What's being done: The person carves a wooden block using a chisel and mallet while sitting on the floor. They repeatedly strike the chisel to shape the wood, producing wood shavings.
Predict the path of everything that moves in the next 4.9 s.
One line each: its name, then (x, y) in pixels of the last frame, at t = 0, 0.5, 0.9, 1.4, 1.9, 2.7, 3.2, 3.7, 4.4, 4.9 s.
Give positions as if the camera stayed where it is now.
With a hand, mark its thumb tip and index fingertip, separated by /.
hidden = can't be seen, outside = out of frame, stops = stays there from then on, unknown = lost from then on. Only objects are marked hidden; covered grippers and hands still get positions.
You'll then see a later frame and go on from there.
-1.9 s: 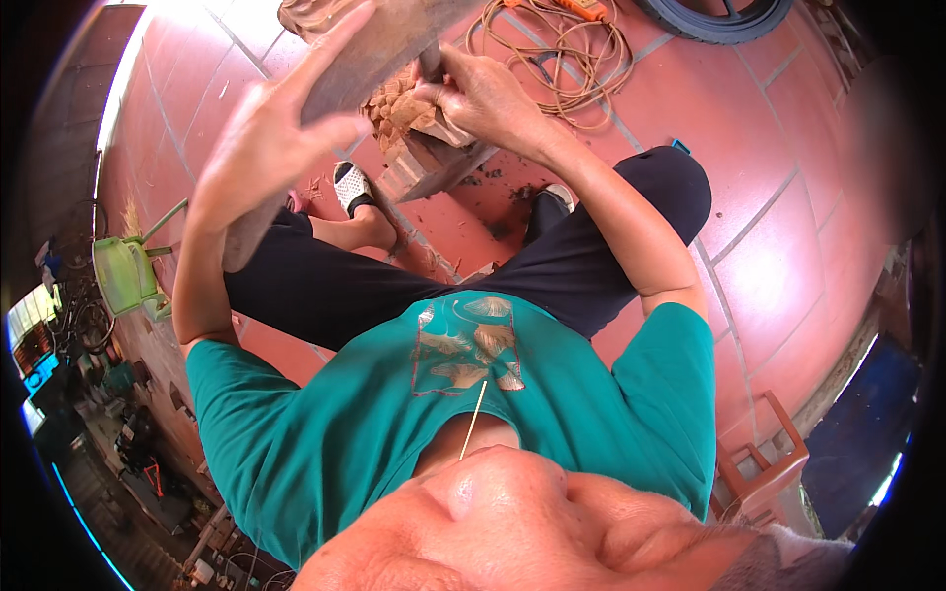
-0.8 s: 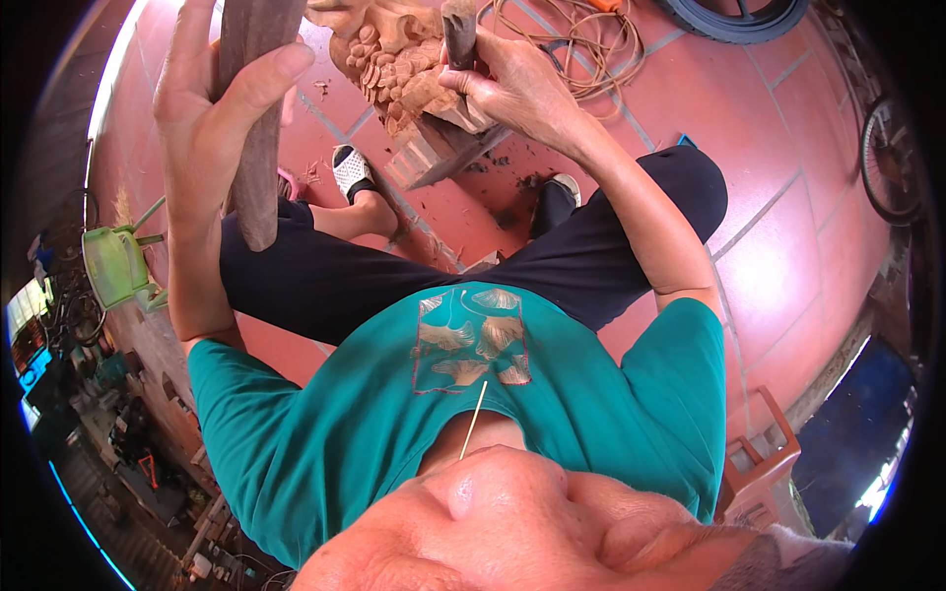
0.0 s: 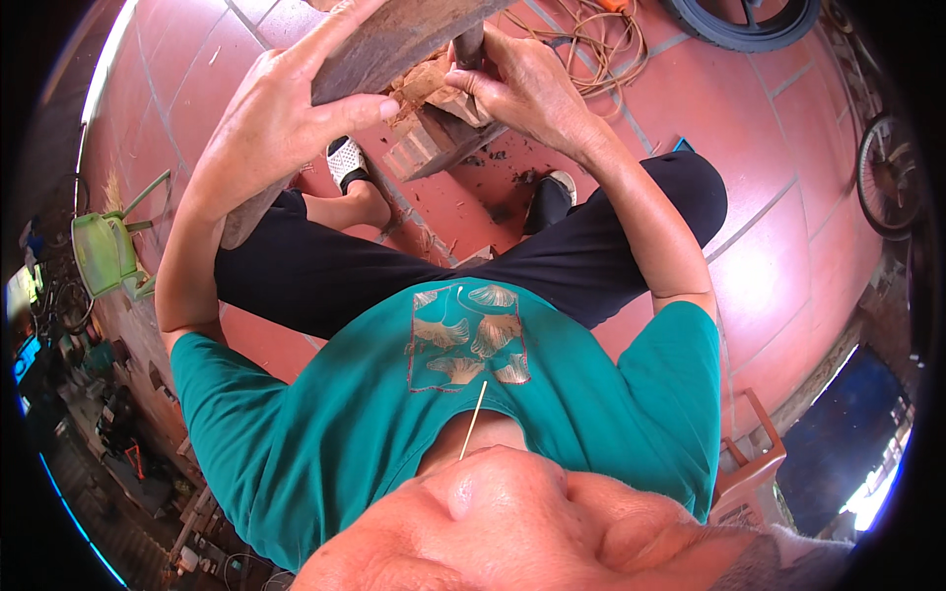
long wooden mallet stick: (367, 56) (365, 62) (280, 53) (237, 62) (254, 65) (258, 63) (332, 111) (303, 161) (343, 175) (301, 176)
wood-handled chisel: (469, 52) (479, 51) (478, 36) (452, 47) (441, 53) (449, 46) (423, 62) (391, 81) (393, 72) (383, 100)
left hand: (377, 110)/outside (388, 121)/outside (344, 67)/outside (329, 58)/outside (335, 78)/outside (292, 76)/outside (355, 163)/(329, 121) (325, 172)/(318, 148) (360, 182)/(357, 175) (332, 203)/(305, 161)
right hand: (450, 77)/(457, 56) (455, 72)/(470, 51) (449, 65)/(466, 46) (432, 76)/(452, 50) (427, 82)/(443, 53) (432, 83)/(441, 48) (411, 99)/(418, 65) (399, 102)/(385, 66) (400, 103)/(391, 68) (401, 118)/(388, 95)

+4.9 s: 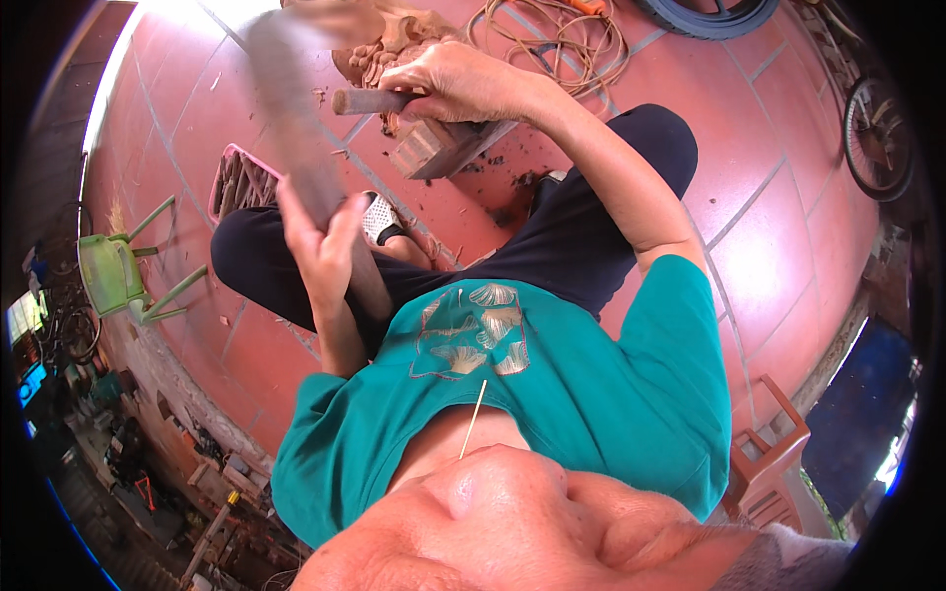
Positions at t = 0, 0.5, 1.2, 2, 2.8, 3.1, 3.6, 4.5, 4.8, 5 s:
long wooden mallet stick: (313, 170) (283, 191) (309, 195) (308, 210) (313, 181) (321, 176) (320, 176) (284, 214) (327, 188) (296, 205)
wood-handled chisel: (387, 100) (384, 104) (388, 108) (385, 118) (463, 20) (452, 46) (438, 59) (411, 103) (422, 78) (440, 60)
left hand: (343, 194)/(316, 158) (329, 199)/(278, 162) (341, 211)/(316, 185) (341, 215)/(312, 183) (348, 195)/(333, 180) (357, 192)/(343, 184) (356, 193)/(339, 178) (350, 226)/(300, 196) (362, 207)/(337, 180) (339, 217)/(307, 188)
right hand: (405, 117)/(392, 96) (406, 122)/(388, 102) (405, 127)/(387, 105) (400, 124)/(382, 97) (438, 59)/(443, 36) (438, 80)/(436, 59) (430, 94)/(433, 69) (421, 121)/(409, 96) (427, 109)/(424, 80) (434, 101)/(436, 72)

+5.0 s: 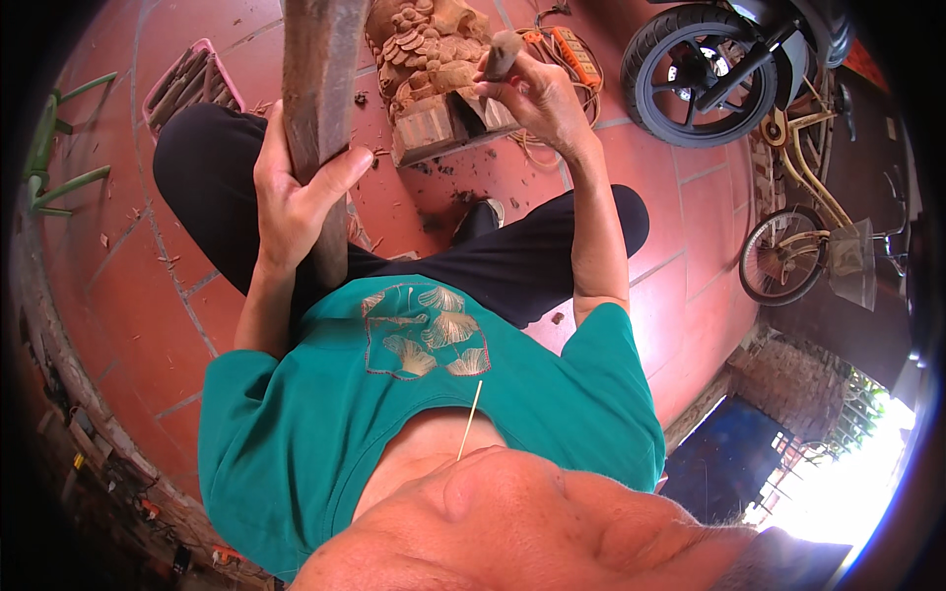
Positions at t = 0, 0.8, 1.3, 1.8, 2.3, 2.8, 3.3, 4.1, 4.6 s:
long wooden mallet stick: (319, 115) (357, 114) (373, 116) (349, 100) (360, 99) (426, 22) (505, 12) outside (527, 6)
wood-handled chisel: (498, 64) (437, 81) (472, 63) (536, 43) (537, 54) (553, 69) (539, 56) (522, 54) (531, 65)
left hand: (365, 150)/(337, 105) (380, 155)/(357, 117) (396, 158)/(373, 120) (376, 141)/(355, 109) (386, 140)/(366, 112) (439, 69)/(439, 3) (494, 47)/outside (526, 17)/outside (515, 36)/outside
right hand: (471, 93)/(485, 71) (444, 103)/(449, 74) (460, 89)/(468, 61) (502, 60)/(512, 47) (511, 63)/(515, 50) (528, 68)/(529, 65) (514, 58)/(514, 59) (500, 62)/(507, 57) (511, 65)/(511, 66)

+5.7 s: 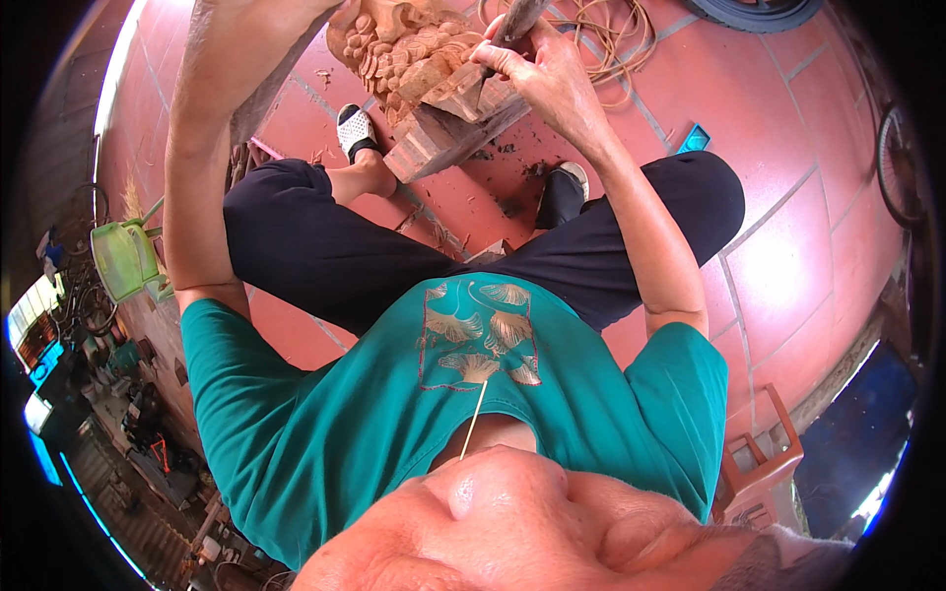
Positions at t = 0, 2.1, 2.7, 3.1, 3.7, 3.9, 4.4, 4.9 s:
long wooden mallet stick: (288, 52) (313, 17) (302, 21) (345, 21) (323, 26) (391, 22) (253, 110) (237, 72)
wood-handled chisel: (511, 30) (507, 40) (498, 38) (511, 35) (508, 36) (518, 41) (533, 29) (513, 26)
right hand: (477, 50)/(483, 40) (477, 63)/(483, 51) (469, 64)/(477, 46) (480, 59)/(487, 55) (480, 56)/(486, 50) (496, 50)/(501, 45) (501, 40)/(504, 35) (485, 34)/(486, 31)

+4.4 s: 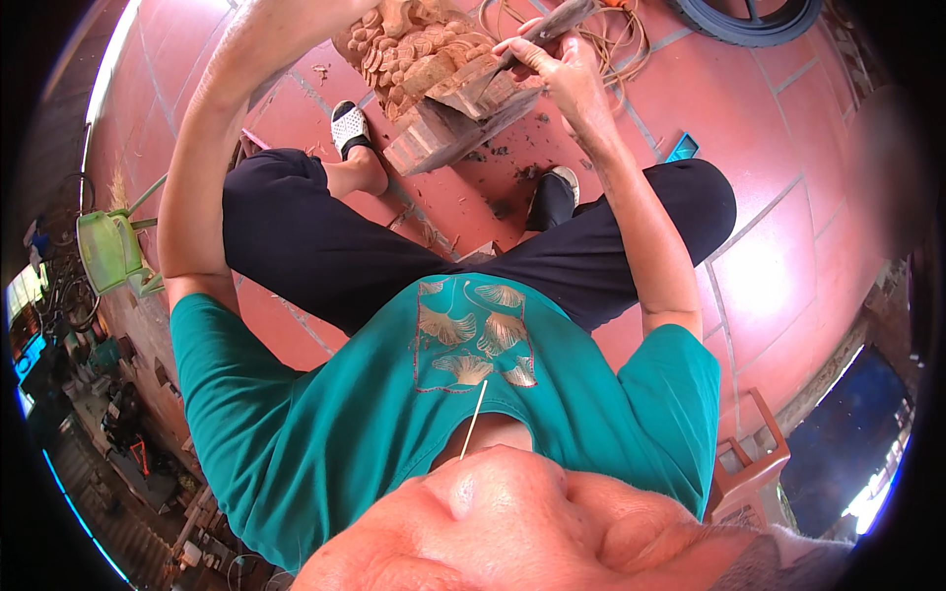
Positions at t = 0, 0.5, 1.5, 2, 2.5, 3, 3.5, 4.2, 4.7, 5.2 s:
long wooden mallet stick: (273, 77) (264, 36) outside outside outside (291, 33) (266, 53) (274, 39) (292, 1) outside
wood-handled chisel: (541, 33) (522, 28) (489, 27) (480, 24) (494, 27) (535, 24) (526, 21) (561, 13) (551, 6) (547, 13)
right hand: (510, 40)/(512, 37) (495, 34)/(496, 32) (466, 37)/(465, 39) (455, 36)/(457, 32) (476, 27)/(475, 24) (517, 17)/(517, 22) (501, 24)/(504, 21) (545, 7)/outside (524, 9)/(535, 4) (524, 28)/(531, 18)

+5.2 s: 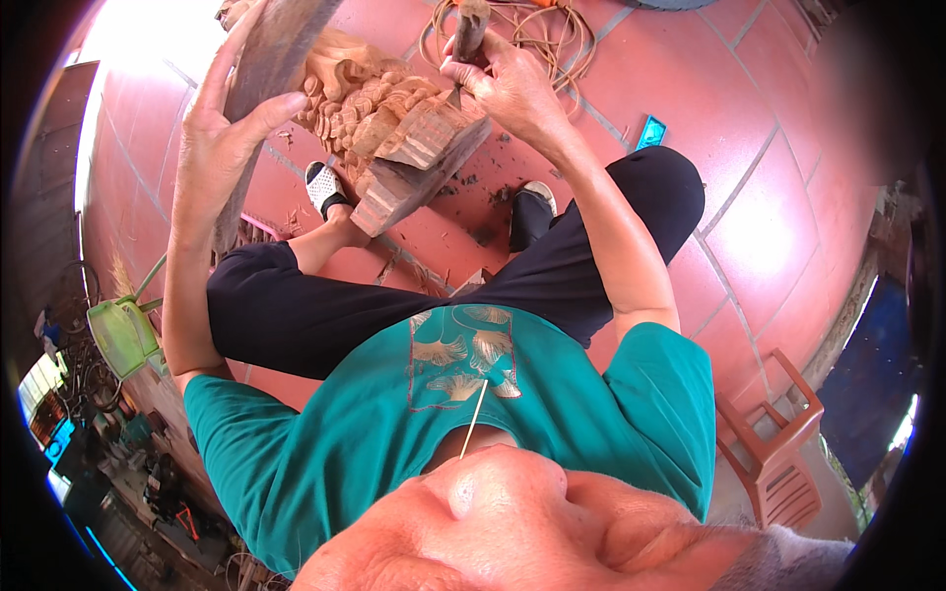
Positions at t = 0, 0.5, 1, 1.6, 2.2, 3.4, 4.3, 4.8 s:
long wooden mallet stick: (266, 66) (343, 55) (349, 58) (349, 64) (372, 61) (318, 58) (344, 59) (333, 59)
wood-handled chisel: (467, 44) (453, 51) (445, 57) (457, 52) (453, 59) (463, 48) (457, 56) (469, 48)
left hand: (292, 91)/(262, 15) (366, 93)/outside (369, 98)/(365, 6) (368, 103)/(355, 3) (376, 92)/outside (346, 92)/(331, 0) (371, 96)/outside (358, 98)/(349, 2)
right hand: (448, 67)/(454, 53) (448, 76)/(449, 61) (433, 82)/(447, 68) (453, 74)/(450, 62) (449, 79)/(456, 69) (453, 74)/(454, 59) (450, 83)/(457, 69) (454, 74)/(459, 59)

